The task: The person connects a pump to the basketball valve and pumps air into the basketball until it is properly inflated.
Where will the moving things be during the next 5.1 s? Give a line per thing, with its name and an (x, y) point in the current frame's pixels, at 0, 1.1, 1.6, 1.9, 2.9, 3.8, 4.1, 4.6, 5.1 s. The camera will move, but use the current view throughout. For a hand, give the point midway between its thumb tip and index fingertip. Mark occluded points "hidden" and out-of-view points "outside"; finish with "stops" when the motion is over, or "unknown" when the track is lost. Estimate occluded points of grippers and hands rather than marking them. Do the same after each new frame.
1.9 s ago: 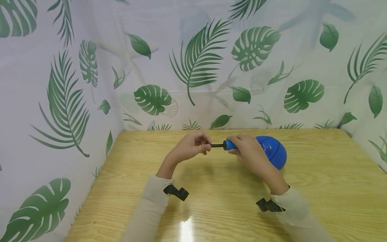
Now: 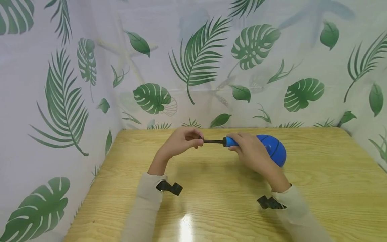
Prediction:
left hand: (209, 140) (218, 143) (203, 134) (203, 136) (216, 144) (219, 145) (220, 144) (204, 135) (215, 142)

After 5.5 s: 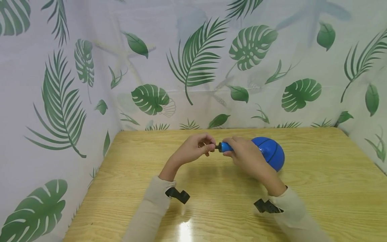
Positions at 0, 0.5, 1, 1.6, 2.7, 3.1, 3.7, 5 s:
blue and black hand pump: (224, 147) (231, 141) (230, 143) (224, 148) (226, 146) (223, 146) (232, 141) (230, 140)
left hand: (219, 145) (201, 136) (207, 140) (219, 147) (214, 144) (218, 145) (203, 137) (200, 137)
right hand: (226, 146) (233, 141) (231, 142) (226, 147) (227, 144) (225, 146) (234, 140) (232, 139)

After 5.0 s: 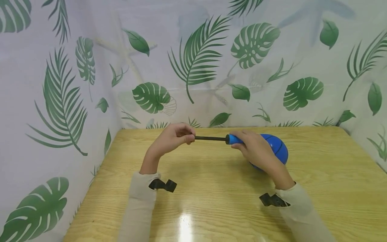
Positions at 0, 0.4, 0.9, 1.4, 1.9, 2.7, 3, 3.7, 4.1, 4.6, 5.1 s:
blue and black hand pump: (231, 139) (225, 143) (221, 145) (228, 140) (221, 146) (229, 141) (229, 144) (222, 147) (231, 141) (228, 146) (222, 147)
left hand: (201, 136) (211, 141) (215, 143) (200, 135) (215, 144) (201, 137) (208, 141) (216, 144) (203, 137) (213, 144) (216, 144)
right hand: (234, 138) (227, 142) (224, 144) (232, 139) (224, 145) (232, 140) (231, 142) (224, 146) (232, 140) (230, 144) (225, 145)

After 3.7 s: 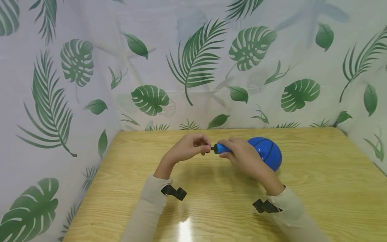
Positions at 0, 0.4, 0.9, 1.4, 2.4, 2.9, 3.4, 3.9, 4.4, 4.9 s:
blue and black hand pump: (220, 149) (229, 142) (227, 147) (220, 148) (223, 149) (221, 147) (231, 142) (225, 147) (221, 148) (229, 143)
left hand: (215, 146) (202, 139) (212, 145) (215, 146) (216, 146) (209, 143) (200, 138) (212, 145) (216, 146) (198, 139)
right hand: (222, 147) (231, 141) (228, 145) (223, 146) (225, 147) (224, 146) (233, 140) (226, 145) (223, 147) (231, 141)

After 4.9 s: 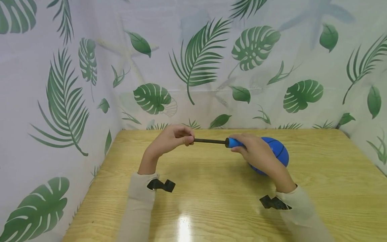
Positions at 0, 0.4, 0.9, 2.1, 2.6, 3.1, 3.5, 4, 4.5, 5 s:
blue and black hand pump: (230, 143) (229, 144) (225, 149) (231, 144) (225, 149) (228, 147) (234, 143) (226, 148) (227, 149) (232, 143)
left hand: (200, 138) (207, 142) (220, 148) (206, 141) (220, 149) (212, 145) (203, 140) (217, 147) (215, 146) (204, 140)
right hand: (233, 141) (230, 143) (226, 147) (232, 142) (226, 148) (231, 145) (236, 141) (228, 147) (229, 146) (234, 142)

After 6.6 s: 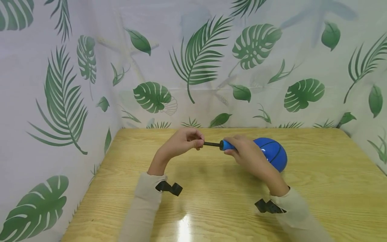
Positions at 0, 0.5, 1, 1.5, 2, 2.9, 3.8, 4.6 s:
left hand: (209, 141) (216, 145) (200, 136) (210, 141) (219, 145) (212, 144) (205, 144) (208, 144)

